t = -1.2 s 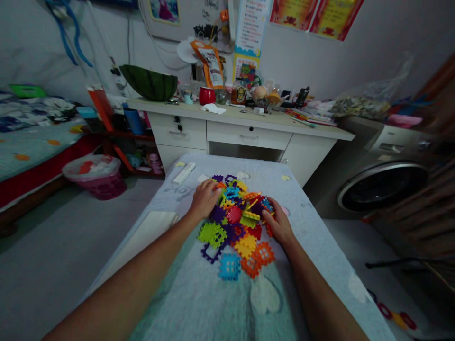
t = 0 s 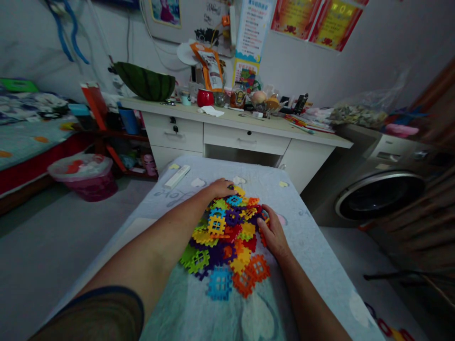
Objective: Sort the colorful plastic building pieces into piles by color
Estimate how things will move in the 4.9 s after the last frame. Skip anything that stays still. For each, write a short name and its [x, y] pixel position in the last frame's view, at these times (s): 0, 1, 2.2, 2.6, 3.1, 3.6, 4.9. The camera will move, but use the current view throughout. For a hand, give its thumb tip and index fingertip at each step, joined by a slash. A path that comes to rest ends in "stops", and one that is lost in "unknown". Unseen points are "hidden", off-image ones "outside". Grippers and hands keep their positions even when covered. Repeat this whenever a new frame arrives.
pile of colorful plastic building pieces: [227, 239] [233, 237] [228, 226] [226, 224] [228, 220] [227, 220] [229, 224]
left hand: [237, 193]/[234, 186] [217, 295]/[217, 226] [217, 264]/[212, 221] [218, 238]/[215, 212] [210, 206]/[204, 197] [204, 203]/[202, 196] [193, 200]/[200, 199]
right hand: [259, 219]/[261, 206] [255, 219]/[256, 206] [251, 257]/[256, 222] [246, 227]/[243, 215] [253, 205]/[248, 201] [245, 198]/[242, 199] [234, 195]/[226, 184]

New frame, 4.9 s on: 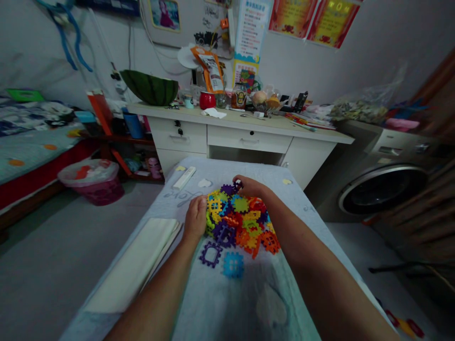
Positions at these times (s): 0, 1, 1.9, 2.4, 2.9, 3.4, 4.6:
left hand: [203, 199]/[209, 199] [207, 200]/[213, 198] [209, 201]/[213, 197] [216, 204]/[219, 199] [204, 200]/[213, 195] [209, 200]/[213, 197] [207, 198]/[211, 199]
right hand: [241, 193]/[232, 184] [267, 195]/[258, 193] [248, 228]/[258, 203] [220, 288]/[223, 232] [219, 252]/[219, 230] [233, 241]/[225, 232] [246, 192]/[244, 189]

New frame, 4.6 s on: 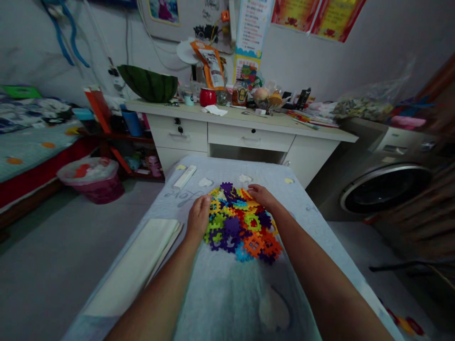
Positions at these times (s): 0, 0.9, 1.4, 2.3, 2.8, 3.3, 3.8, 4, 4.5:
solid purple square piece: [227, 188] [227, 188] [226, 187] [245, 177] stops
orange triangle piece: hidden hidden hidden hidden hidden hidden hidden [247, 197] [262, 191]
left hand: [208, 198]/[212, 199] [204, 197]/[209, 197] [214, 202]/[214, 199] stops
right hand: [248, 192]/[246, 188] [232, 206]/[232, 203] [229, 188]/[228, 183] [251, 183]/[246, 179] unknown

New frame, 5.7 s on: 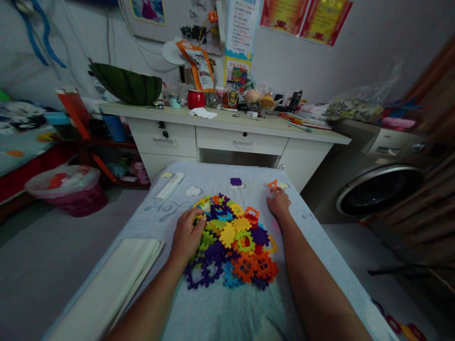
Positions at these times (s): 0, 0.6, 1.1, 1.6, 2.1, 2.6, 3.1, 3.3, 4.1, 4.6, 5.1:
yellow square frame piece: [236, 209] [236, 209] [237, 209] [254, 195] [277, 200] stops
orange square frame piece: [252, 214] [252, 214] [252, 214] [252, 214] [252, 214] [252, 214] [252, 213] [258, 201] [275, 184] stops
right hand: [269, 197]/[271, 189] [263, 193]/[267, 187] [246, 209]/[238, 202] [261, 197]/[259, 195] [282, 203]/[283, 199] [275, 201]/[280, 195] [258, 212]/[257, 212] [263, 202]/[264, 200] [277, 184]/[280, 183] [269, 190]/[269, 187] [255, 217]/[251, 210]

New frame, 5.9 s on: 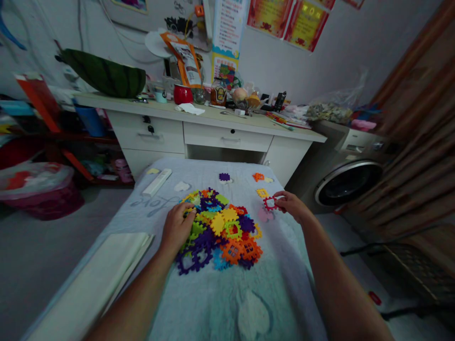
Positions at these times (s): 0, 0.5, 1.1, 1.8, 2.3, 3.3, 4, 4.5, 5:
red square frame piece: [269, 204] [275, 211] stops
red square frame piece: [235, 209] [235, 209] [235, 209] [265, 205] [274, 211] stops
small orange building piece: [242, 210] [242, 210] [242, 210] [242, 210] [242, 210] [242, 196] [255, 173] stops
right hand: [273, 203]/[273, 198] [270, 215]/[273, 205] [251, 214]/[246, 206] [270, 210]/[267, 200] [273, 216]/[278, 206] [251, 198]/[249, 199] [260, 178]/[259, 178] [256, 184]/[254, 184] [242, 219]/[236, 211]

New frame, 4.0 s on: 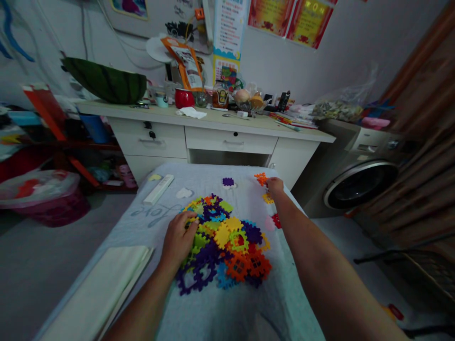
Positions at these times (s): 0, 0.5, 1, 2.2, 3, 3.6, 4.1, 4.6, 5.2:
purple frame piece: [249, 228] [249, 228] [249, 227] [240, 194] [230, 182] stops
solid purple square piece: [254, 235] [254, 235] [254, 235] [254, 235] [254, 235] [264, 234] [243, 192] [227, 181] [227, 182]
left hand: [196, 220]/[197, 216] [196, 221]/[197, 216] [196, 221]/[197, 217] [196, 221]/[198, 217] [195, 221]/[197, 217] [196, 221]/[198, 217] [196, 221]/[198, 217] [195, 221]/[198, 217] [188, 216]/[192, 213]
right hand: [265, 182]/[264, 182] [262, 190]/[260, 189] [248, 229]/[241, 220] [242, 191]/[245, 188] [235, 182]/[237, 181] [268, 237]/[261, 225] [249, 187]/[245, 189] [228, 181]/[232, 177] [214, 196]/[212, 197]

